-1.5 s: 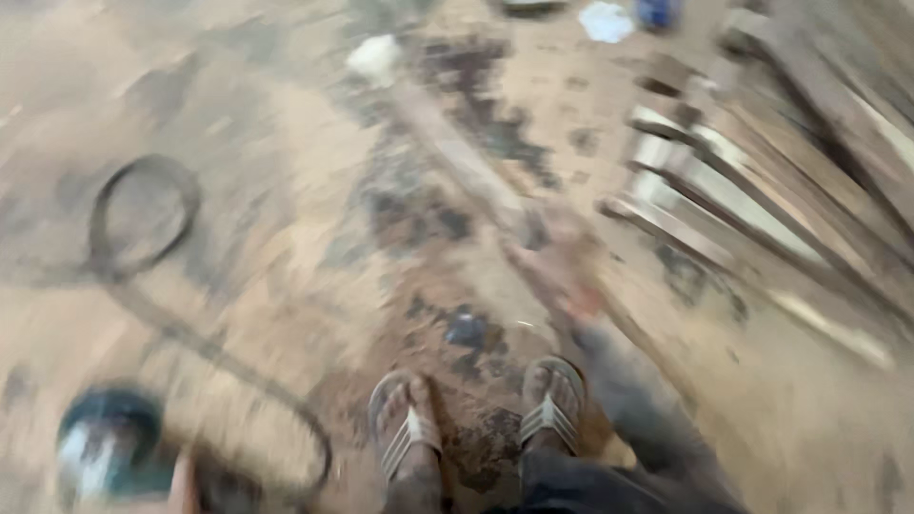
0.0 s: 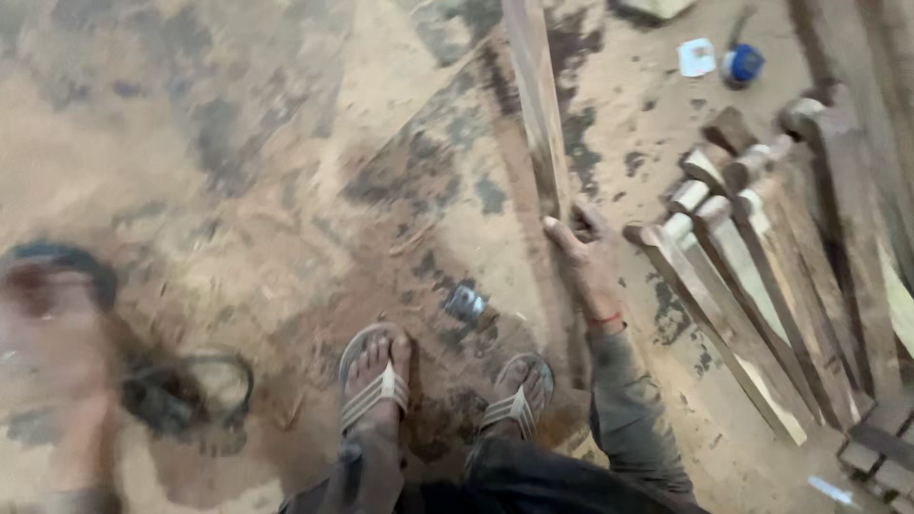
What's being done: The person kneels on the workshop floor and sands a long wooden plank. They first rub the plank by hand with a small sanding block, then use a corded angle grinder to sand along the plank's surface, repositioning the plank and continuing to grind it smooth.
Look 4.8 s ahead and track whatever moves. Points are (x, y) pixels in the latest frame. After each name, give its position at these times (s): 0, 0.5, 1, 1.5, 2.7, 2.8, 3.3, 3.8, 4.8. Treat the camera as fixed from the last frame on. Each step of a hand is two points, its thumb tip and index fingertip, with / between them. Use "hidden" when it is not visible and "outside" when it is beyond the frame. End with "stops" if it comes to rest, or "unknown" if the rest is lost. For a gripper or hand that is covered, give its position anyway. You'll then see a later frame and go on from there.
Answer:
long wooden plank with pale end: (543, 136) (427, 163) hidden hidden (343, 36) stops
teal corded angle grinder: (50, 321) (29, 325) stops
small flat metal scraper: (464, 303) (464, 303) (470, 307) (678, 418) (726, 359) (690, 299) (506, 192) (344, 206) (366, 143)
octagonal board with brown putty lump: (654, 7) (654, 7) (654, 7) (654, 7) (654, 7) (654, 7) (654, 7) (654, 7) (443, 184)
left hand: (183, 269)/(72, 224) (391, 306)/(376, 259) (355, 286)/(346, 262) (487, 407)/(489, 391) (327, 192)/(314, 150) (365, 196)/(358, 161) (506, 204)/(515, 198) (357, 212)/(353, 209) (370, 151)/(372, 138)
right hand: (545, 215)/(559, 196) (468, 118)/(473, 82) (453, 311)/(484, 268) (693, 404)/(695, 396) (729, 379)/(721, 362) (703, 325)/(697, 307) (542, 197)/(537, 186) outside (477, 142)/(470, 133)

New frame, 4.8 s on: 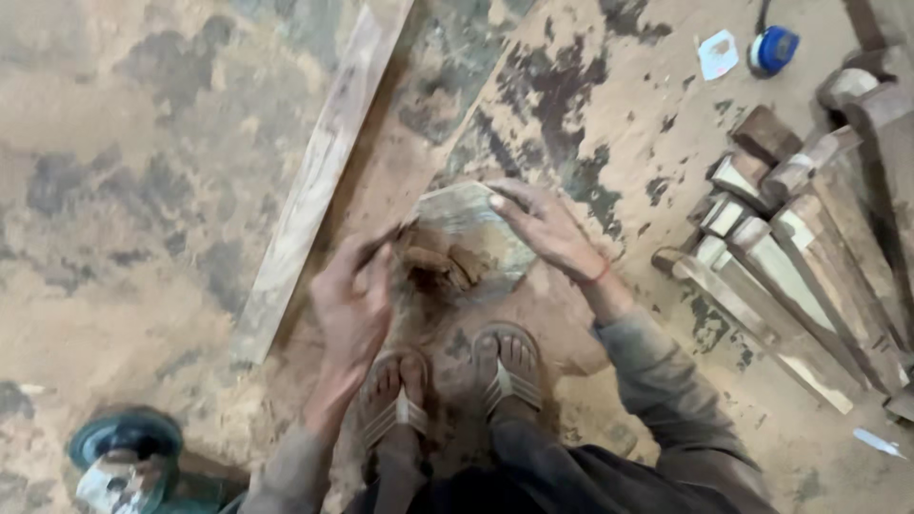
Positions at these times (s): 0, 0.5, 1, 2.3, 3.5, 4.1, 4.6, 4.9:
small flat metal scraper: (383, 243) (399, 236) (413, 229) (471, 228) (422, 238) (456, 237) (402, 235) (371, 240)
octagonal board with brown putty lump: (464, 243) (452, 261) (450, 276) (457, 284) (449, 279) (452, 281) (446, 275) (496, 203)
left hand: (388, 249)/(386, 231) (419, 230)/(430, 188) (400, 262)/(421, 226) (433, 251)/(468, 223) (406, 243)/(401, 234) (426, 253)/(446, 238) (403, 238)/(391, 225) (355, 251)/(350, 230)
right hand: (493, 201)/(482, 184) (449, 198)/(445, 185) (444, 209)/(443, 200) (451, 235)/(464, 177) (450, 241)/(457, 195) (457, 232)/(457, 191) (451, 229)/(453, 184) (539, 153)/(543, 118)

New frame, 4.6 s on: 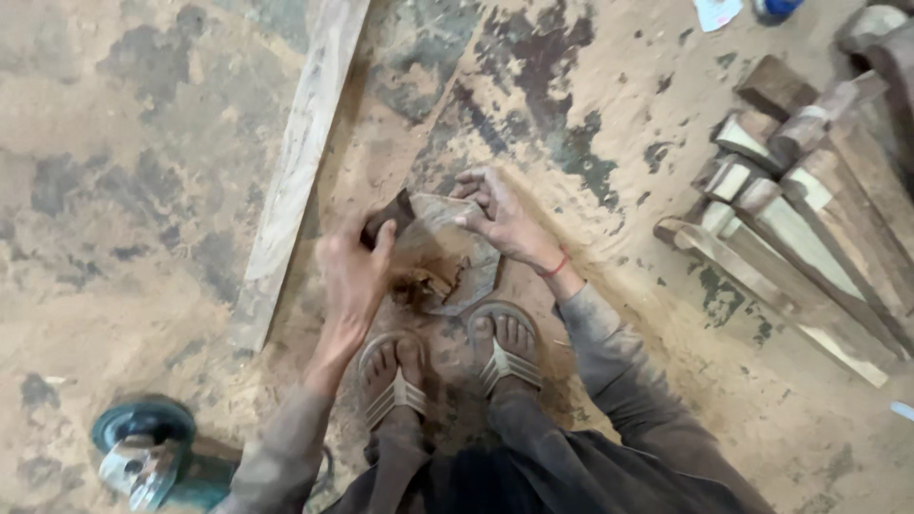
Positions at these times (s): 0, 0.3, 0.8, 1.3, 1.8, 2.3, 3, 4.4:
long wooden plank with pale end: (307, 128) (307, 128) (307, 128) (307, 128) (299, 88) (373, 108) (366, 200) (380, 190)
teal corded angle grinder: (143, 468) (143, 468) (143, 468) (143, 468) (143, 468) (143, 468) (154, 438) (89, 384)
small flat metal scraper: (388, 218) (345, 223) (446, 229) (582, 75) outside stops
octagonal board with brown putty lump: (443, 257) (487, 181) outside stops
left hand: (394, 222)/(383, 210) (341, 236)/(335, 215) (423, 243)/(423, 226) (436, 227)/(421, 200) (276, 285)/(231, 257) (259, 410)/(213, 417) (219, 435)/(195, 416) (209, 380)/(95, 408)
right hand: (441, 210)/(442, 164) (525, 124)/(527, 87) outside (587, 72)/(580, 61) (427, 163)/(420, 149) (417, 196)/(419, 125) (398, 270)/(385, 226) (421, 239)/(438, 177)

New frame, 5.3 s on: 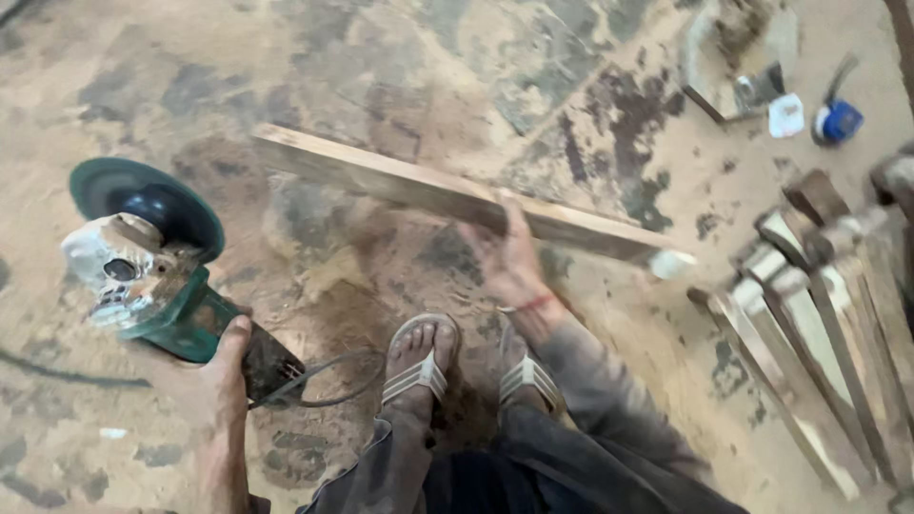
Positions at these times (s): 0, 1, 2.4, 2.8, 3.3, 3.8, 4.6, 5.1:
long wooden plank with pale end: (464, 200) (356, 163) (360, 168) (361, 169) (362, 169) (360, 168) (365, 172) (368, 171)
teal corded angle grinder: (143, 278) (477, 262) (503, 251) (510, 259) (509, 253) (510, 253) (511, 267) (501, 264)
left hand: (242, 321)/(149, 306) (452, 328)/(430, 242) (471, 320)/(455, 228) (472, 323)/(463, 237) (475, 319)/(465, 229) (473, 321)/(460, 230) (474, 331)/(467, 242) (468, 330)/(457, 243)
right hand: (501, 194)/(489, 194) (568, 287)/(583, 250) (554, 293)/(570, 254) stops

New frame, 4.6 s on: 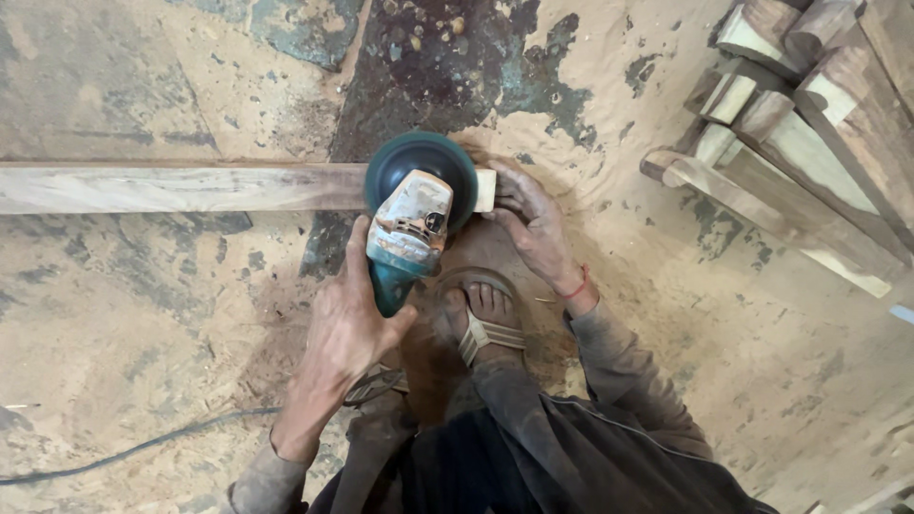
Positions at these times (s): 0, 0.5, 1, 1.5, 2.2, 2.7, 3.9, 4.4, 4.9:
long wooden plank with pale end: (186, 188) (185, 187) (183, 186) (189, 188) (186, 186) (188, 186) (176, 182) (158, 175) (188, 176)
teal corded angle grinder: (411, 224) (400, 224) (389, 232) (406, 238) (387, 244) (407, 246) (263, 257) (237, 266) (352, 229)
left hand: (406, 306)/(351, 214) (400, 306)/(342, 218) (395, 312)/(333, 231) (402, 316)/(349, 229) (390, 322)/(336, 239) (402, 327)/(351, 236) (312, 317)/(220, 265) (299, 336)/(204, 289) (375, 309)/(300, 237)
right hand: (492, 215)/(493, 164) (492, 214)/(493, 162) (492, 214)/(493, 162) (493, 214)/(493, 163) (493, 214)/(494, 164) (493, 214)/(493, 164) (495, 209)/(494, 156) (471, 168)/(481, 150) (497, 168)/(491, 153)

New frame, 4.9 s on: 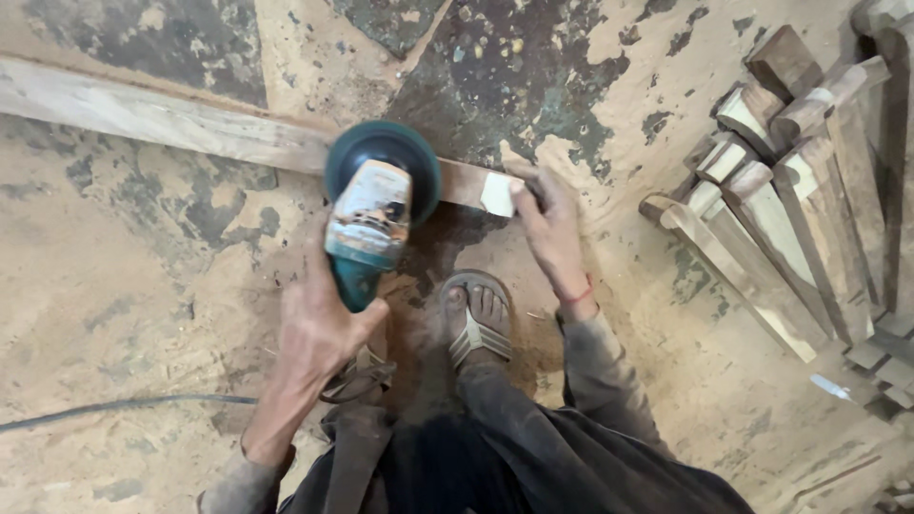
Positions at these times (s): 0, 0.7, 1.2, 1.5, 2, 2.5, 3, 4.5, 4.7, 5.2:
long wooden plank with pale end: (214, 128) (221, 136) (221, 135) (216, 133) (224, 136) (222, 137) (222, 128) (193, 123) (176, 120) (190, 127)
teal corded angle grinder: (371, 214) (440, 208) (418, 219) (372, 212) (440, 224) (425, 221) (399, 216) (388, 198) (278, 174) (355, 214)
left hand: (377, 297)/(320, 211) (428, 289)/(387, 189) (403, 301)/(360, 208) (371, 292)/(322, 209) (420, 304)/(383, 205) (411, 300)/(368, 205) (396, 291)/(338, 206) (387, 269)/(324, 188) (311, 253)/(224, 193) (361, 290)/(294, 218)
right hand: (514, 186)/(509, 173) (520, 209)/(507, 190) (522, 210)/(509, 189) (522, 210)/(509, 189) (523, 209)/(508, 190) (525, 210)/(511, 189) (502, 192)/(507, 170) (504, 200)/(499, 182) (505, 197)/(501, 180) (515, 191)/(505, 177)

